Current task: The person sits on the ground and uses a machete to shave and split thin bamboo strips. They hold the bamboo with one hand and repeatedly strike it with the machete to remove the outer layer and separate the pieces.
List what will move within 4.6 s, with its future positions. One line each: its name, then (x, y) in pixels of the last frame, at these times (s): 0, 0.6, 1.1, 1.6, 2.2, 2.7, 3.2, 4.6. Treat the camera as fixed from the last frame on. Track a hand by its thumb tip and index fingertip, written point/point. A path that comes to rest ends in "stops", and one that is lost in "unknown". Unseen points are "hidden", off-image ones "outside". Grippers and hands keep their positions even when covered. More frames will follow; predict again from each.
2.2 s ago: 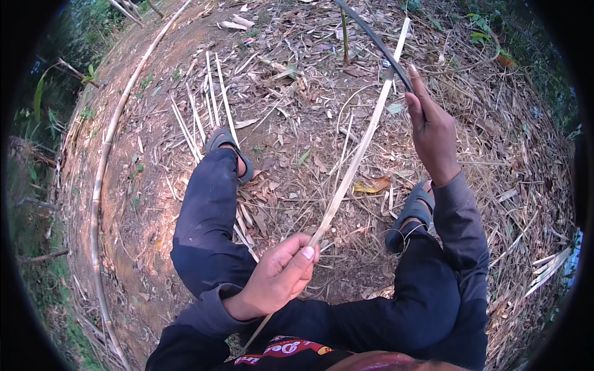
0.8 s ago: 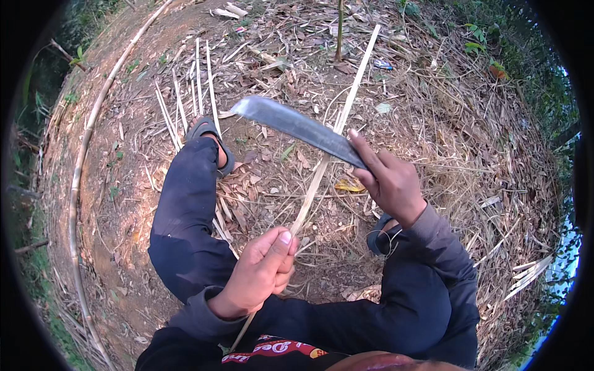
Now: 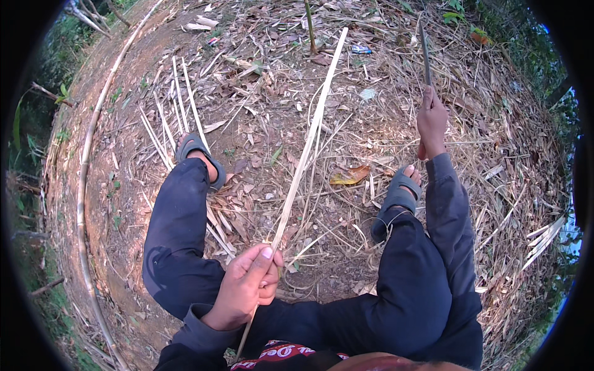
steel machete with reddish handle: (428, 74) (250, 215) (396, 64) (251, 228) (374, 88) (254, 225) (283, 212) (286, 187)
long thin bamboo strip: (295, 184) (275, 177) (285, 195) (285, 187) (293, 195) (289, 185) (305, 178) (304, 209)
left hand: (269, 248)/(282, 263) (259, 234)/(275, 235) (266, 245)/(282, 250) (267, 234)/(283, 239) (264, 241)/(281, 246) (271, 242)/(285, 240) (283, 246)/(291, 243) (284, 254)/(300, 252)
right hand: (426, 90)/(429, 82) (288, 236)/(257, 202) (394, 98)/(395, 80) (289, 237)/(259, 208) (384, 124)/(383, 98) (303, 232)/(275, 202) (325, 213)/(306, 172) (329, 189)/(314, 152)

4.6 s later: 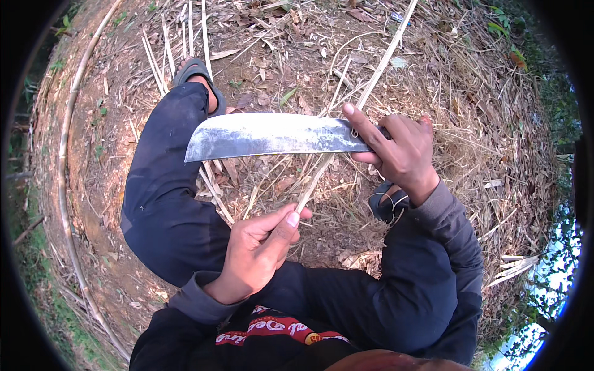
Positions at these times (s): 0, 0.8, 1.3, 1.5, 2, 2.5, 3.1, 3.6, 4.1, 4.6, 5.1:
steel machete with reddish handle: (306, 134) (421, 77) (425, 116) (402, 123) (419, 107) hidden outside (253, 162) (294, 201) (376, 111) (407, 68)
long thin bamboo strip: (323, 165) (331, 175) (352, 189) (324, 165) (337, 67) outside (252, 0) (322, 95) (344, 119) (355, 140) (327, 131)
left hand: (291, 215)/(307, 214) (299, 228)/(310, 230) (292, 249)/(298, 252) (282, 232)/(287, 237) (293, 146)/(315, 109) outside/(337, 15) (240, 5)/(253, 24) (287, 166)/(296, 187) (298, 200)/(301, 222) (303, 201)/(307, 233) (286, 198)/(295, 219)
right hand: (355, 149)/(350, 102) (424, 103)/(430, 90) (422, 124)/(423, 122) (408, 140)/(411, 142) (429, 122)/(430, 130) unknown

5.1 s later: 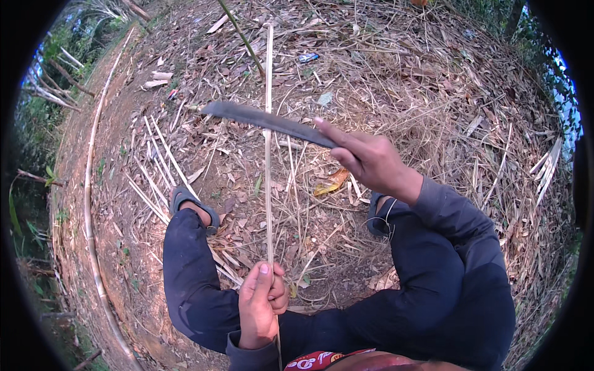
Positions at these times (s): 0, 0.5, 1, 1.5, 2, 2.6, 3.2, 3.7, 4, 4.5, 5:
steel machete with reddish handle: (292, 129) (283, 268) (316, 139) (323, 125) (329, 108) (381, 122) (321, 59) (215, 209) (247, 243) (267, 261) (342, 69)
long thin bamboo strip: (269, 209) (268, 209) (286, 220) (288, 221) (300, 237) (324, 226) (243, 239) (242, 225) (275, 204) (270, 211) (285, 236)
left hand: (264, 265)/(280, 277) (270, 275)/(281, 289) (276, 281)/(285, 302) (274, 276)/(285, 295) (287, 273)/(296, 288) (310, 270)/(318, 283) (239, 243)/(262, 250) (242, 229)/(249, 218) (284, 244)/(287, 230) (288, 260)/(300, 259) (276, 266)/(293, 277)
right hand: (336, 156)/(323, 122) (304, 273)/(266, 266) (345, 152)/(333, 115) (344, 149)/(334, 121) (340, 137)/(337, 118) (383, 138)/(383, 125) (333, 86)/(325, 95) (246, 230)/(217, 191) (282, 260)/(248, 222) (290, 253)/(254, 228) (349, 103)/(343, 79)

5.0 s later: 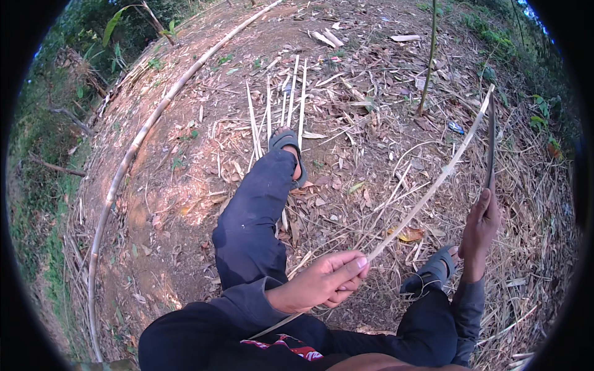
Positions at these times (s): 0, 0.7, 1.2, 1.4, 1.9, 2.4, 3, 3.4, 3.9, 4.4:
steel machete with reddish handle: (490, 167) (359, 240) (434, 189) (369, 243) (413, 194) (435, 185) (400, 208) (428, 204) (430, 206) (445, 210)
long thin bamboo strip: (385, 243) (388, 219) (384, 225) (372, 221) (384, 225) (389, 230) (370, 233) (371, 248) (374, 247) (382, 232)
left hand: (359, 259)/(361, 276) (349, 261)/(355, 273) (344, 260)/(346, 275) (339, 254)/(340, 269) (345, 262)/(340, 278) (346, 266)/(342, 281) (334, 265)/(330, 278) (337, 273)/(333, 285) (335, 274)/(330, 285) (340, 269)/(334, 282)
right hand: (479, 192)/(485, 173) (384, 250)/(383, 217) (434, 218)/(451, 186) (374, 265)/(374, 229) (409, 225)/(421, 191) (428, 213)/(440, 187) (412, 222)/(420, 197) (427, 219)/(431, 211) (431, 223)/(435, 217) (446, 224)/(443, 228)

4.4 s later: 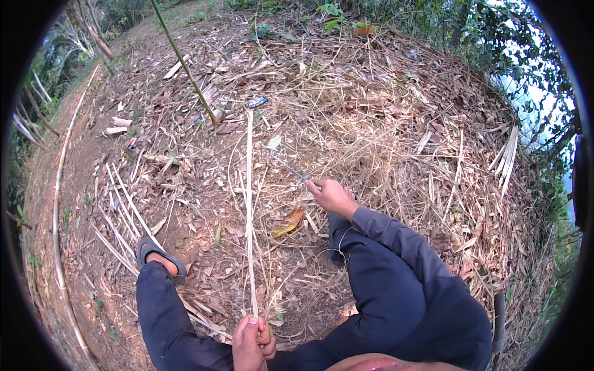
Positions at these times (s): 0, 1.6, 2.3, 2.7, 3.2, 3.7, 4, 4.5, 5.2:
steel machete with reddish handle: (299, 174) (233, 306) (227, 281) (228, 257) (235, 308) (298, 127) (239, 232) (226, 230) (244, 214)
long thin bamboo strip: (251, 260) (228, 255) (233, 251) (236, 240) (228, 253) (273, 253) (251, 261) (250, 269) (254, 267)
left hand: (253, 317)/(260, 328) (234, 314)/(247, 323) (242, 313)/(255, 321) (247, 312)/(259, 320) (240, 316)/(252, 320) (273, 319)/(284, 325) (256, 311)/(271, 314) (259, 313)/(271, 316) (263, 315)/(276, 320)
right hand: (310, 184)/(313, 186) (259, 305)/(222, 303) (254, 277)/(220, 270) (262, 260)/(231, 247) (259, 302)/(224, 307) (300, 151)/(297, 131) (271, 247)/(245, 229) (260, 249)/(232, 240) (276, 229)/(251, 218)

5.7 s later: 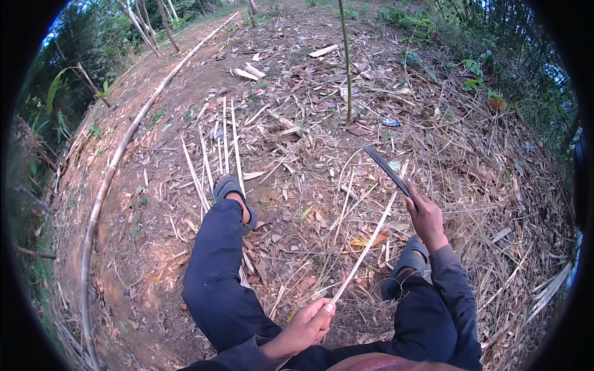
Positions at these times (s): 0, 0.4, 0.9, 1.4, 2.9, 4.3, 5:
steel machete with reddish handle: (396, 180) (370, 195) (407, 173) (378, 243) (387, 295) (373, 194) (286, 205)
long thin bamboo strip: (357, 264) (347, 258) (351, 253) (312, 215) (363, 177) (335, 184) (355, 191)
left hand: (332, 307)/(334, 317) (319, 305)/(324, 315) (319, 306)/(324, 315) (288, 284)/(297, 293) (363, 177)/(369, 201) (324, 196)/(334, 213) (338, 219)/(342, 237)
right hand: (407, 201)/(409, 182) (395, 212)/(392, 193) (414, 205)/(416, 190) (386, 254)/(391, 237) unknown

